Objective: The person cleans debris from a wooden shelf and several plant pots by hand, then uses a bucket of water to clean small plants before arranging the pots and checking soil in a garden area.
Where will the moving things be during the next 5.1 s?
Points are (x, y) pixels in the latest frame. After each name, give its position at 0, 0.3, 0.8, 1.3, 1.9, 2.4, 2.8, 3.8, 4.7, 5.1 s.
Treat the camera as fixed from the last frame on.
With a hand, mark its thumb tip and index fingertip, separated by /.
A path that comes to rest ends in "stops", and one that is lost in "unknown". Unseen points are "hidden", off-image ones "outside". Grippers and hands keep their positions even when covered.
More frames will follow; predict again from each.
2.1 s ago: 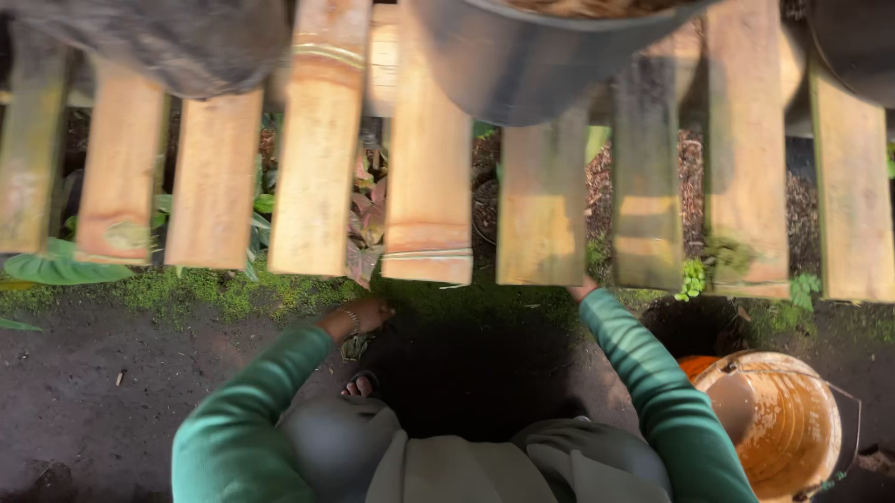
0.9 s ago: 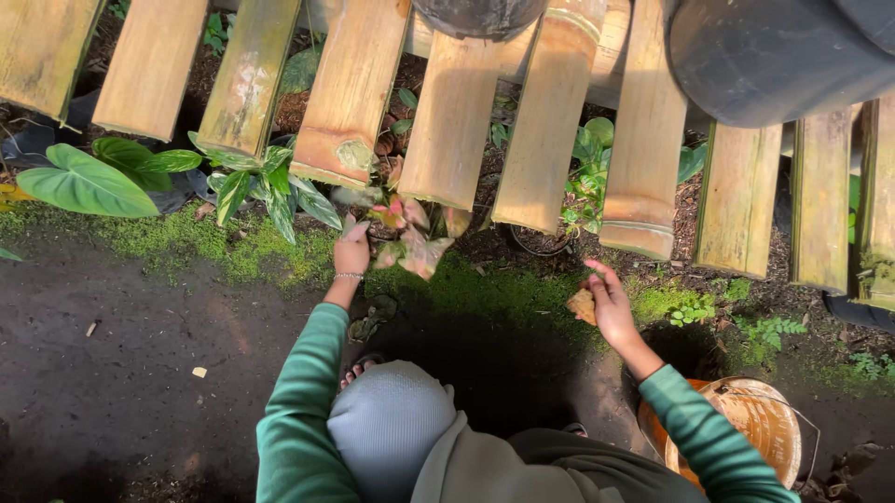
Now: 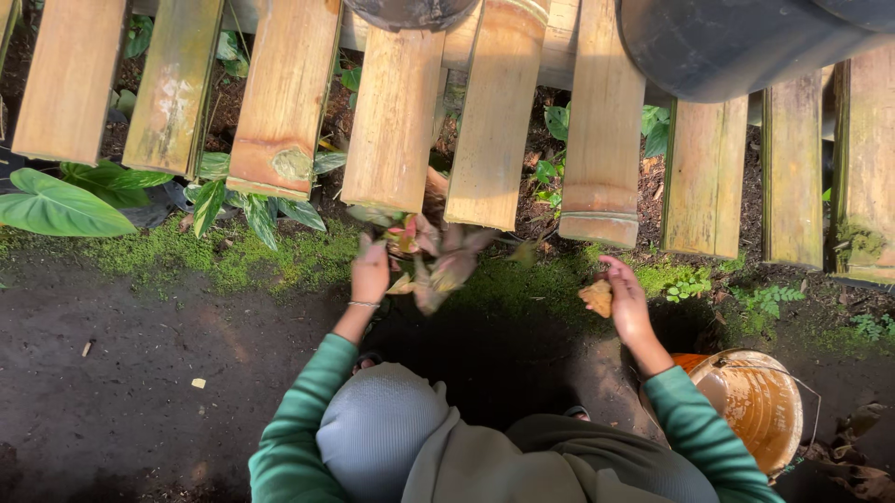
orange-brown sponge: (597, 298) (691, 324) (711, 391) hidden hidden hidden hidden hidden hidden hidden
potted plant with pink leaves: (422, 251) (451, 264) (454, 254) (464, 258) stops
crumpled brown dead leaf: hidden hidden hidden hidden hidden hidden (373, 293) (209, 374) stops
left hand: (383, 253)/(390, 261) (405, 263)/(410, 252) (406, 244)/(386, 232) (410, 253)/(390, 234) (398, 241)/(393, 230) (400, 240)/(397, 228) (320, 284)/(325, 271) (335, 252)/(336, 241) (259, 330)/(241, 324) (328, 233)/(308, 220)
right hand: (613, 270)/(600, 258) (726, 309)/(710, 291) (726, 375)/(728, 384) (728, 292)/(729, 278) (462, 171)/(461, 166) (462, 119)/(458, 112) (382, 290)/(386, 285) (381, 120)/(385, 118) (361, 162)/(363, 145) (368, 176)/(363, 166)

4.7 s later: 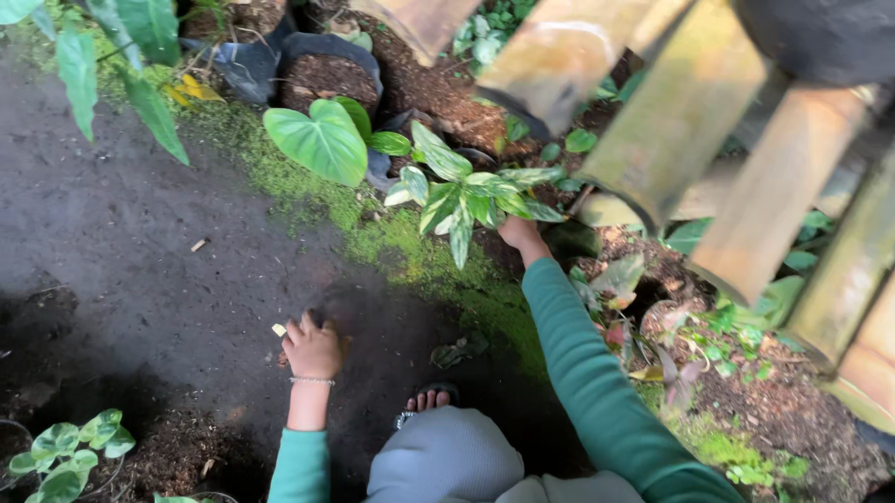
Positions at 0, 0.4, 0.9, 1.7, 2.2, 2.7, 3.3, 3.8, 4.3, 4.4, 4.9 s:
potted plant with narrow variegated leaves: (466, 191) (466, 191) (466, 191) (466, 191) (466, 191) (440, 207) (483, 235) (495, 230) (497, 218) stops
wilted gray-green leaf: (457, 351) (457, 351) (457, 351) (434, 338) (399, 346) (329, 362) stops
left hand: (346, 328)/(331, 314) (461, 273)/(446, 251) (343, 335)/(333, 302) (366, 303)/(349, 275) (396, 215)/(379, 202) (423, 226)/(420, 226) (463, 244)/(447, 235) (455, 242)/(445, 235) (372, 185)/(336, 188) (378, 169)/(328, 174) (367, 175)/(339, 172)
right hand: (494, 211)/(501, 196) (503, 230)/(500, 219) (451, 322)/(444, 304) (448, 336)/(443, 325) (396, 360)/(386, 336) (538, 357)/(531, 351) (575, 327)/(561, 315) (578, 323)/(583, 307) (576, 310)/(571, 297) (573, 311)/(562, 298) (567, 297)/(563, 285)

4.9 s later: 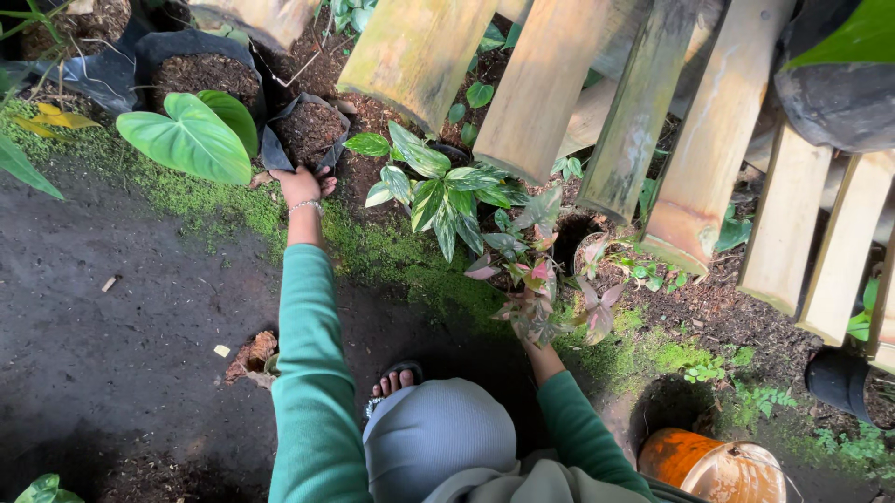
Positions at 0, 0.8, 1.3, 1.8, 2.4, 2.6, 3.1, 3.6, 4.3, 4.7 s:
small black polybag of soil: (306, 134) (325, 131) (334, 138) (334, 138) hidden hidden hidden hidden hidden hidden
orange bucket: (717, 468) (717, 468) (717, 468) (717, 468) outside outside outside stops
left hand: (299, 167)/(268, 169) (349, 156)/(316, 176) (223, 100)/(189, 95) (404, 269)/(407, 275) (715, 480)/(728, 478) (728, 496)/(737, 492) (732, 459)/(733, 449) (716, 432)/(714, 426) (708, 411)/(707, 406) (718, 408)/(720, 403)
right hand: (527, 257)/(522, 246) (523, 259)/(521, 246) (537, 277)/(535, 263) (560, 375)/(545, 355) outside outside (835, 460)/(823, 455) (861, 427)/(874, 445) (819, 443)/(808, 441) (792, 423)/(800, 426)

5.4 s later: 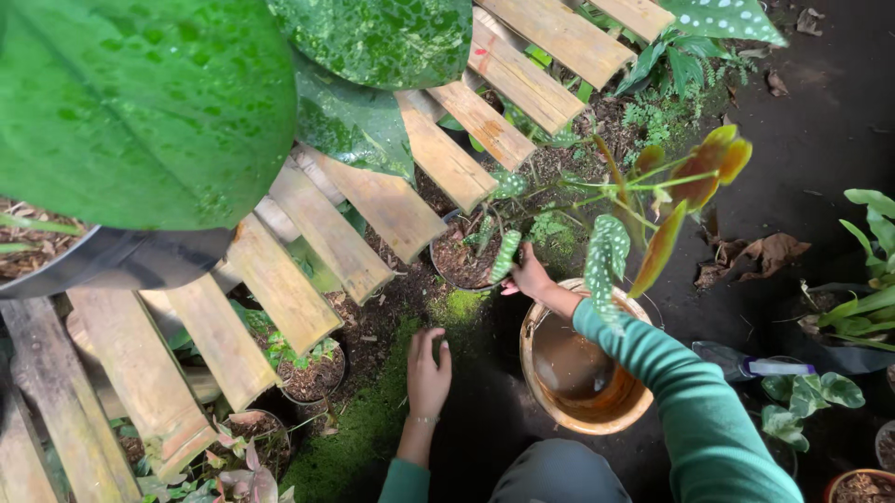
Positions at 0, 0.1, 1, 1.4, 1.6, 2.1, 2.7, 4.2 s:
potted polka-dot begonia: (496, 238) (492, 239) (433, 301) (403, 314) (400, 311) (394, 309) (478, 282) (478, 282)
left hand: (445, 344)/(440, 333) (437, 327)/(424, 316) (397, 303)/(408, 302) (389, 306)/(393, 305) (389, 311)/(388, 309) (390, 323)/(376, 316) (532, 363)/(521, 330) (555, 324)/(538, 318)
right hand: (510, 267)/(516, 242) (502, 269)/(506, 250) (440, 297)/(452, 276) (426, 314)/(434, 294) (425, 312)/(432, 290) (450, 324)/(461, 295) (648, 436)/(687, 427) outside

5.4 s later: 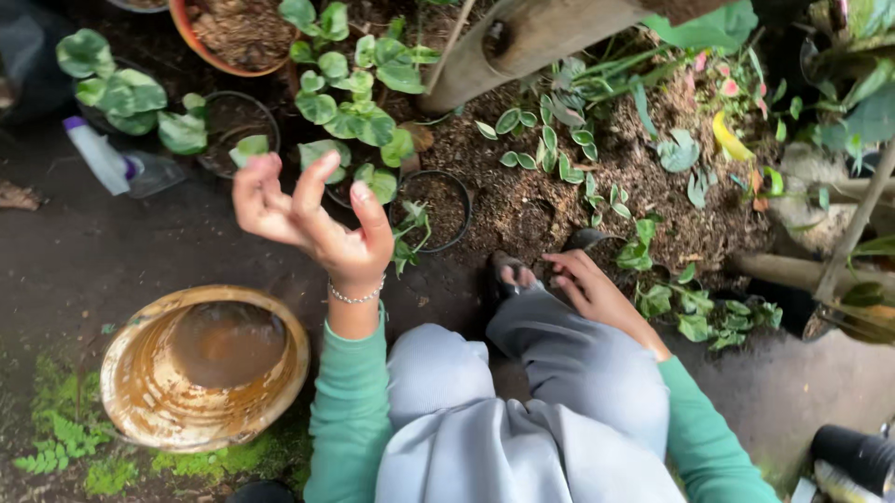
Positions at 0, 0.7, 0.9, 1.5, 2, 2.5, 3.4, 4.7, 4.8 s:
small black pot with variegated pothos: (431, 214) (431, 214) (431, 214) (431, 214) (431, 214) (431, 214) (431, 214) (348, 198) (367, 192)
left hand: (352, 178)/(319, 156) (206, 299)/(187, 295) (208, 275)/(194, 264) (26, 419)/outside outside outside outside (190, 209)/(196, 211) (218, 198)/(226, 200)
right hand: (557, 277)/(543, 253) (459, 192)/(463, 162) (430, 198)/(423, 175) (417, 171)/(412, 154) (96, 353)/(75, 354) (74, 372)/(60, 370) outside (382, 209)/(374, 195) (399, 208)/(389, 193)

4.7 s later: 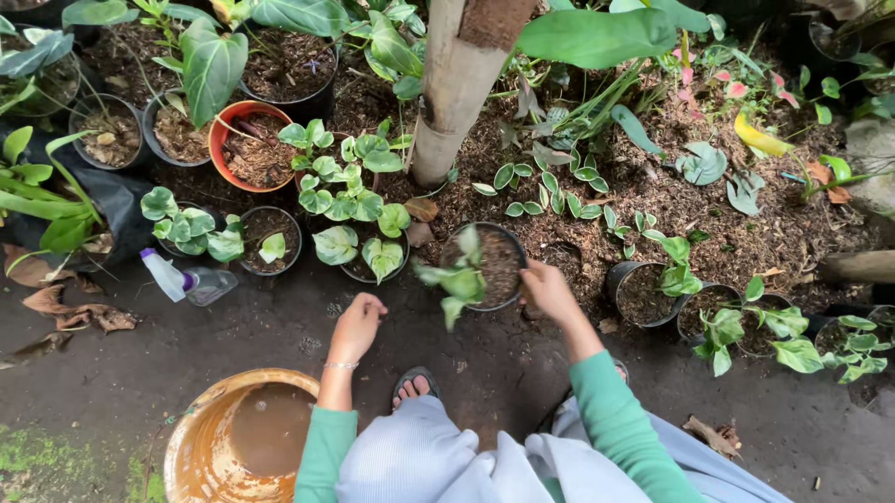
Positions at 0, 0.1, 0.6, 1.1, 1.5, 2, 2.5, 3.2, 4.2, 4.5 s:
orange-brown sponge: hidden hidden (540, 275) (538, 239) (457, 306) (504, 255) hidden hidden hidden (505, 228)
small black pot with variegated pothos: (484, 267) (500, 258) (487, 255) (457, 241) (440, 222) (449, 241) (458, 258) (438, 250) (424, 217) (444, 226)
left hand: (375, 305)/(378, 305) (394, 291)/(398, 292) (427, 255)/(430, 240) (415, 254)/(423, 241) (412, 261)/(429, 249) (415, 270)/(429, 262) (412, 275)/(430, 263) (383, 266)/(408, 258) (398, 256)/(403, 237) (408, 264)/(415, 248)
right hand: (526, 272)/(514, 261) (542, 268)/(529, 256) (525, 255)/(513, 256) (553, 214)/(540, 213) (458, 303)/(457, 291) (500, 251)/(503, 236) (498, 220)/(489, 201) (483, 249)/(479, 233) (463, 267)/(468, 252) (498, 233)/(503, 217)

